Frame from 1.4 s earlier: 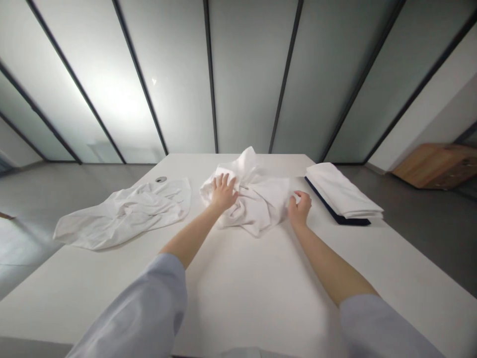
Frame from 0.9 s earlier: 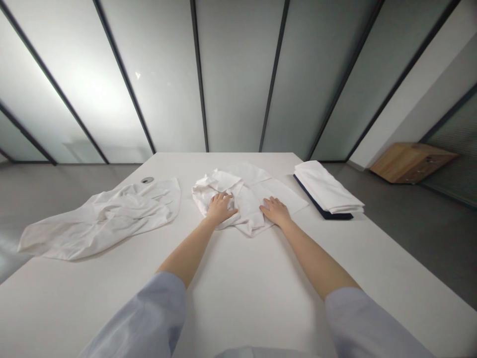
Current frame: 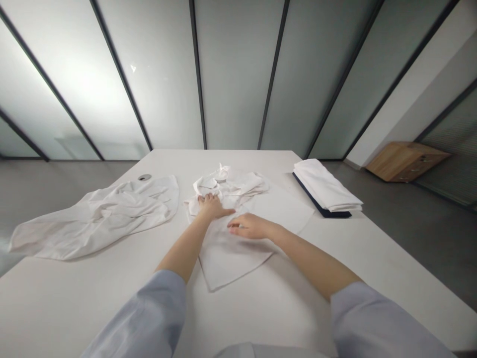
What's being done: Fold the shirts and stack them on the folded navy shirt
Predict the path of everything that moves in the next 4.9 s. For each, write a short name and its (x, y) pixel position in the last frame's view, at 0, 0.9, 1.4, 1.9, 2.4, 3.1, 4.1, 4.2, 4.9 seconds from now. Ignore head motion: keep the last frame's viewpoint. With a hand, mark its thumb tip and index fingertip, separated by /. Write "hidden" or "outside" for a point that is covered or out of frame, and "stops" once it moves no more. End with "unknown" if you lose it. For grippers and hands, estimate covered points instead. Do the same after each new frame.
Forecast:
white button-up shirt: (242, 214) (241, 223) (240, 225) (239, 223) (236, 219) (239, 220) (240, 246) (240, 245) (240, 240)
left hand: (234, 209)/(217, 197) (226, 195)/(228, 192) (237, 210)/(237, 201) (221, 203)/(220, 200) (165, 183)/(162, 180) (223, 206)/(218, 196) (224, 196)/(222, 185) (225, 191)/(226, 189) (235, 203)/(227, 195)
right hand: (232, 229)/(229, 229) (264, 205)/(263, 199) (252, 196)/(255, 179) (260, 184)/(261, 189) (293, 174)/(298, 170) (259, 203)/(265, 199) (247, 198)/(246, 191) (245, 194)/(245, 190) (244, 204)/(248, 198)

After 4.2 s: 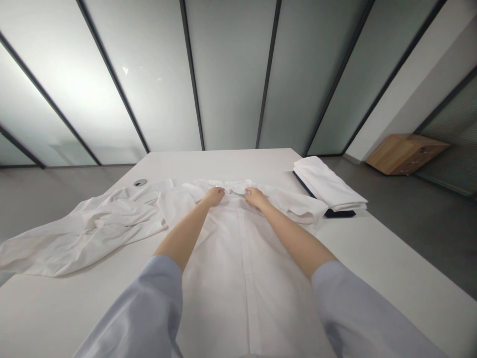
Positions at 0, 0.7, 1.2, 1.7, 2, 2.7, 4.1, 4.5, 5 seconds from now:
white button-up shirt: (241, 249) (241, 244) (241, 236) stops
left hand: (224, 193)/(224, 192) (235, 206)/(226, 197) (232, 201)/(228, 194) (234, 205)/(226, 196) (233, 206)/(226, 196) (233, 209)/(226, 198) (229, 203)/(224, 196) (229, 204)/(227, 198) (218, 198)/(231, 200)
right hand: (244, 195)/(244, 192) (244, 207)/(248, 200) (247, 201)/(249, 193) (252, 205)/(258, 199) (262, 198)/(266, 196) (281, 188)/(279, 189) (270, 163)/(264, 167) (267, 200)/(264, 195) (279, 195)/(276, 192)

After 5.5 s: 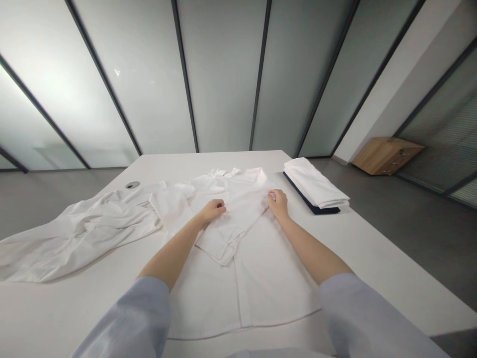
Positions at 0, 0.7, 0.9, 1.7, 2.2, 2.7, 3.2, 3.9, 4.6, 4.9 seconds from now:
white button-up shirt: (236, 237) (234, 236) (234, 237) (234, 238) (234, 239) (234, 244) stops
left hand: (223, 211)/(222, 212) (220, 211)/(222, 207) (222, 216)/(224, 211) (213, 225)/(221, 218) (211, 205)/(210, 199) (213, 205)/(209, 202) (213, 209)/(210, 202) (213, 213)/(210, 205) (216, 207)/(210, 209) (218, 222)/(212, 222)
right hand: (270, 196)/(267, 193) (272, 193)/(275, 188) (270, 189)/(269, 190) (267, 186)/(268, 182) (264, 197)/(265, 193) (268, 190)/(269, 190) (264, 179)/(264, 182) (262, 174)/(263, 177) (271, 198)/(274, 199) (276, 194)/(276, 198)

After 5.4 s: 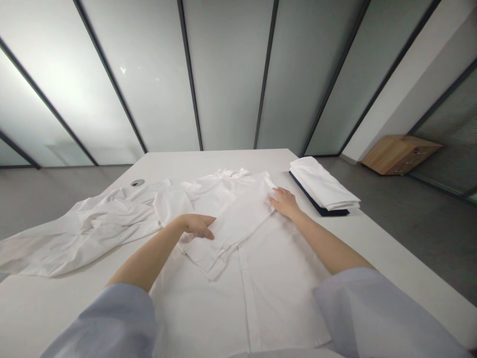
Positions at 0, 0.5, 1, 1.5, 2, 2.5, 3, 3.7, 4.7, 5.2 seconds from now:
left hand: (213, 243)/(223, 236) (219, 210)/(213, 201) (212, 204)/(211, 198) (206, 206)/(207, 204) (188, 208)/(194, 208) (216, 188)/(222, 185) (220, 211)/(215, 186) (207, 210)/(201, 194) (192, 205)/(197, 198) (193, 207)/(199, 202)
right hand: (270, 199)/(272, 191) (265, 202)/(268, 194) (258, 201)/(260, 195) (254, 209)/(256, 202) (254, 209)/(255, 202) unknown

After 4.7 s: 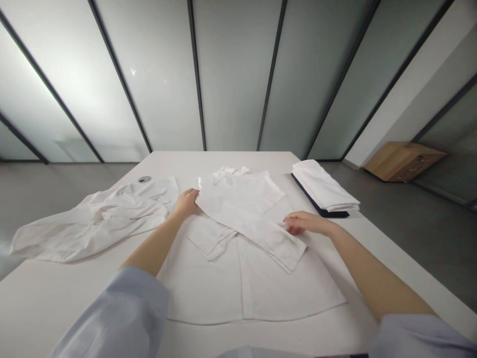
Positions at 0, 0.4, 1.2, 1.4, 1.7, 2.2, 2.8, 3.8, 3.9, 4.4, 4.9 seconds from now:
left hand: (196, 202)/(200, 196) (196, 204)/(202, 199) (203, 185)/(201, 187) (201, 184)/(201, 185) (199, 178)/(198, 174) (203, 187)/(199, 183) (198, 187)/(200, 186) unknown
right hand: (284, 223)/(284, 227) (257, 218)/(257, 216) (264, 219)/(263, 220) (266, 220)/(264, 222) (266, 222)/(265, 219) (266, 227)/(266, 225) (273, 219)/(272, 216) (265, 219)/(264, 211) (265, 219)/(264, 211) (265, 213)/(266, 206) (262, 200)/(264, 193)

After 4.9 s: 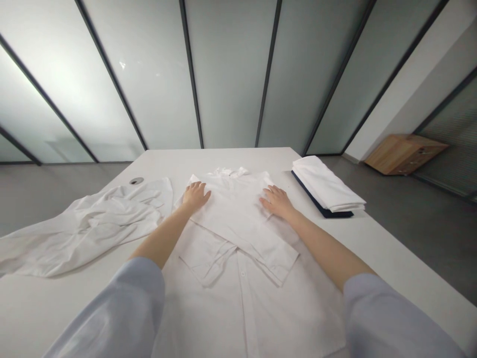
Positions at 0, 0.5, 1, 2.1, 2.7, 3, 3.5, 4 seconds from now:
white button-up shirt: (238, 245) (239, 249) (237, 258) (237, 267) (238, 270) (238, 270) (238, 268) (235, 248)
left hand: (207, 192)/(204, 185) (208, 202)/(203, 193) (221, 197)/(217, 188) unknown
right hand: (261, 200)/(263, 193) (264, 204)/(268, 195) (250, 198)/(252, 190) (249, 190)/(249, 192) (256, 193)/(252, 196) (240, 202)/(244, 191) (240, 203)/(245, 192) (232, 215)/(239, 202)

